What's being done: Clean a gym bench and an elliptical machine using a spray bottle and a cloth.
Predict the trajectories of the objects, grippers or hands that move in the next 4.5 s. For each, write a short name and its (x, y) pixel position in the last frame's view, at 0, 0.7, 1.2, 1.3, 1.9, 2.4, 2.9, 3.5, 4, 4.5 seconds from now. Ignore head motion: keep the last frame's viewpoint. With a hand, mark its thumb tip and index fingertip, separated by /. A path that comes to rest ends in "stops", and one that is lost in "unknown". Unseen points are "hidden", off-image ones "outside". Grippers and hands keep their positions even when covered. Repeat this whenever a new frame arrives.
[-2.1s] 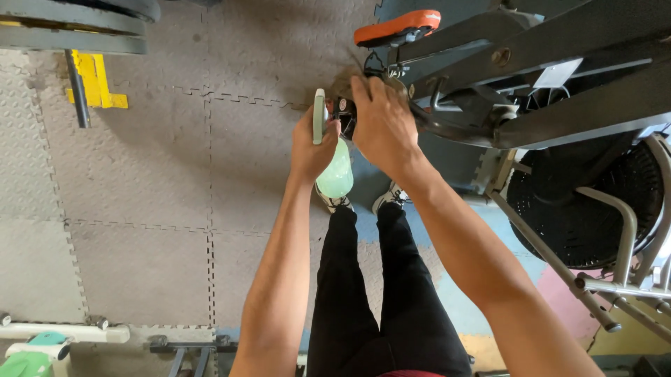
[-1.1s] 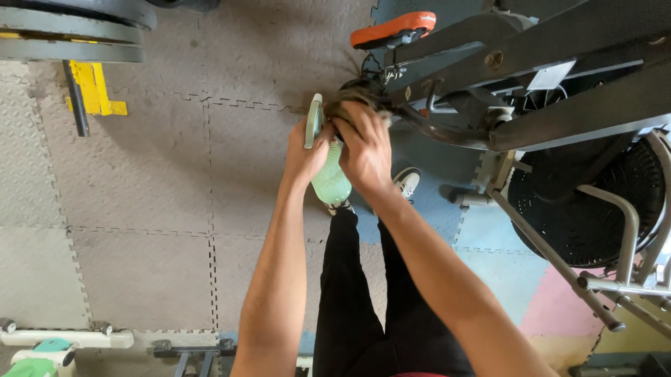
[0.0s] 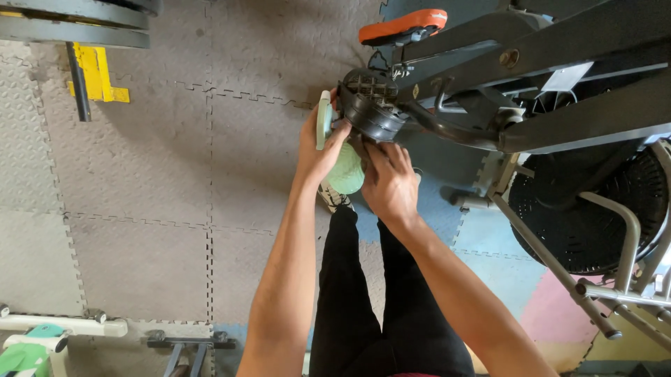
light green spray bottle: (340, 159) (342, 161) (350, 176) (350, 178) (350, 186) (472, 232) hidden hidden hidden hidden
brown cleaning cloth: (367, 150) (359, 79) (384, 123) (391, 126) (395, 137) (635, 191) outside hidden hidden hidden
left hand: (349, 120)/(336, 91) (346, 121)/(322, 92) (366, 157)/(350, 112) (366, 159)/(349, 113) (352, 170)/(345, 112) (476, 197)/(482, 129) unknown
right hand: (376, 167)/(371, 145) (371, 92)/(363, 73) (392, 148)/(389, 124) (391, 150)/(400, 121) (412, 166)/(412, 136) outside unknown

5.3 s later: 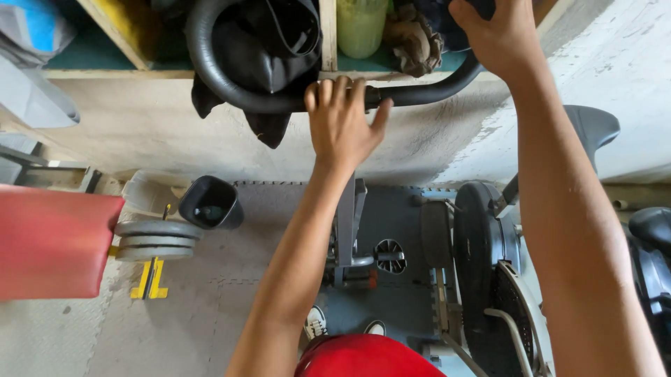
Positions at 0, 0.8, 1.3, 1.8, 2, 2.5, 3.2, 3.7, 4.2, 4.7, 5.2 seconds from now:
gray exercise bike with orange trim and black handlebars: (348, 209) (352, 255) (333, 272) (312, 292) (278, 263) (228, 292) outside (171, 363) (209, 281) (277, 241) (264, 208)
left hand: (382, 94)/(355, 72) (370, 185)/(374, 173) (378, 209)/(374, 212) (366, 225)/(365, 212) (445, 321)/(416, 313) (310, 321)/(299, 318) outside outside outside/(34, 238) (150, 167)/(179, 139) (150, 83)/(183, 80)
right hand: (461, 9)/(467, 1) (572, 78)/(566, 107) unknown

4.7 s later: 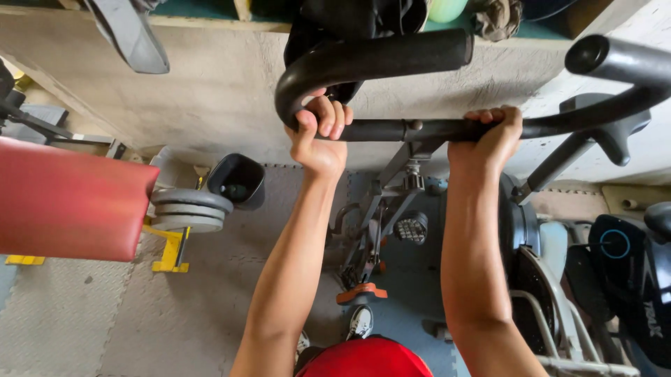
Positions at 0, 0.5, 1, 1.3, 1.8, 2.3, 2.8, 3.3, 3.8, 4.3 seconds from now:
light green spray bottle: (447, 8) (447, 8) (447, 8) (447, 8) (447, 8) outside outside (454, 9) stops
brown cleaning cloth: (495, 18) (495, 18) (495, 18) (495, 18) (477, 0) outside outside (493, 13) (504, 24) (504, 17)
gray exercise bike with orange trim and black handlebars: (384, 199) (379, 161) (378, 145) (379, 143) (360, 141) stops
left hand: (293, 116)/(315, 93) (276, 46)/(299, 47) (287, 19)/(284, 17) (292, 10)/(297, 38) (431, 27)/(424, 5) outside outside outside outside outside
right hand: (501, 107)/(498, 117) (472, 60)/(473, 70) (470, 37)/(453, 52) (470, 36)/(450, 61) (470, 18)/(469, 4) (451, 39)/(460, 10) (478, 21)/(480, 13) (503, 35)/(521, 8) (521, 44)/(525, 10) (521, 35)/(524, 7)

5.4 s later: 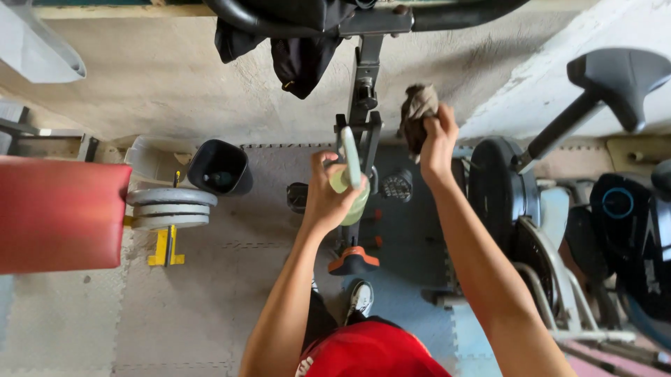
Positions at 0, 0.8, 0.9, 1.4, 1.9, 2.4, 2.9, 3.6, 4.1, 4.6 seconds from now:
light green spray bottle: (350, 180) (341, 227) (338, 227) (319, 216) (320, 224) (329, 226) (330, 242) (347, 246) (357, 240) (347, 227)
brown cleaning cloth: (418, 113) (391, 208) (388, 204) (357, 137) (369, 143) (388, 164) (375, 196) (382, 185) (390, 180) (368, 166)
left hand: (364, 178)/(342, 158) (355, 232)/(350, 203) (351, 231)/(348, 199) (335, 221)/(329, 188) (334, 230)/(330, 198) (342, 233)/(339, 200) (342, 251)/(341, 221) (360, 252)/(358, 226) (370, 235)/(356, 212) (363, 227)/(348, 200)
right hand: (431, 121)/(426, 110) (399, 219)/(394, 207) (395, 212)/(393, 200) (374, 146)/(375, 128) (385, 139)/(387, 135) (388, 178)/(393, 163) (375, 203)/(380, 192) (386, 194)/(387, 183) (396, 180)/(394, 175) (378, 173)/(376, 162)

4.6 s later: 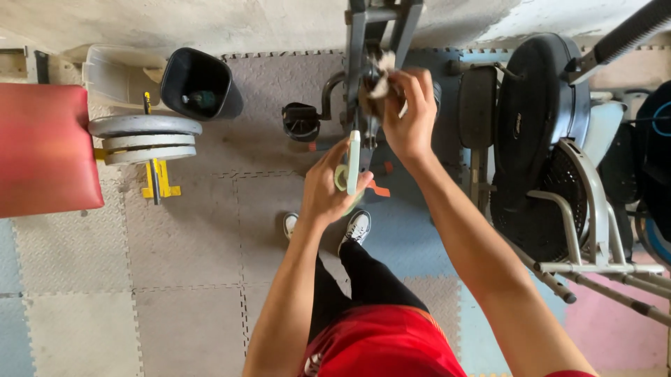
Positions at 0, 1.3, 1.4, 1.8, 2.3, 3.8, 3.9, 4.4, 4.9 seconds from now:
light green spray bottle: (348, 174) (330, 180) (335, 177) (337, 172) (329, 178) (335, 203) (333, 204) (324, 205) (311, 193)
brown cleaning cloth: (377, 84) (376, 97) (396, 102) (408, 119) (369, 105) (369, 149) (363, 153) (354, 143) (350, 158)
left hand: (370, 174)/(349, 136) (346, 186)/(338, 148) (352, 178)/(344, 146) (354, 168)/(350, 145) (345, 179)/(336, 147) (346, 209)/(348, 181) (344, 209)/(345, 181) (327, 207)/(335, 187) (314, 194)/(322, 175)
right hand: (392, 94)/(390, 77) (371, 118)/(360, 107) (377, 129)/(369, 121) (397, 130)/(385, 125) (361, 124)/(360, 106) (371, 158)/(379, 149) (367, 159)/(376, 149) (368, 148)/(376, 142) (354, 163)/(358, 156)

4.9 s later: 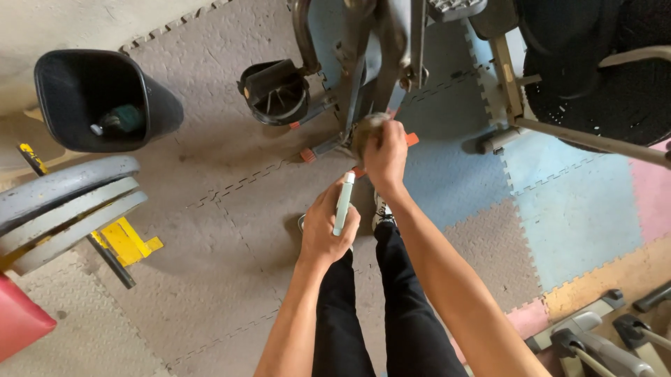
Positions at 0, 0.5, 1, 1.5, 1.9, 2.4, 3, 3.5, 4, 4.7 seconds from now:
light green spray bottle: (343, 206) (329, 195) (323, 189) (325, 185) (328, 192) (337, 187) (340, 188) (331, 194) (332, 201) (395, 167)
brown cleaning cloth: (369, 129) (357, 86) (363, 99) (372, 96) (368, 98) (368, 99) (387, 79) (358, 92) (357, 89) (393, 133)
left hand: (349, 206)/(348, 174) (333, 195)/(329, 165) (328, 191)/(325, 161) (329, 186)/(327, 158) (331, 194)/(330, 164) (342, 190)/(339, 160) (343, 189)/(338, 162) (335, 200)/(329, 169) (337, 205)/(333, 174) (403, 150)/(379, 132)
right hand: (376, 133)/(379, 122) (354, 114)/(345, 93) (364, 123)/(359, 108) (364, 118)/(357, 100) (372, 123)/(366, 109) (371, 122)/(362, 105) (386, 114)/(377, 95) (363, 117)/(361, 105) (355, 116)/(344, 90) (397, 127)/(389, 115)

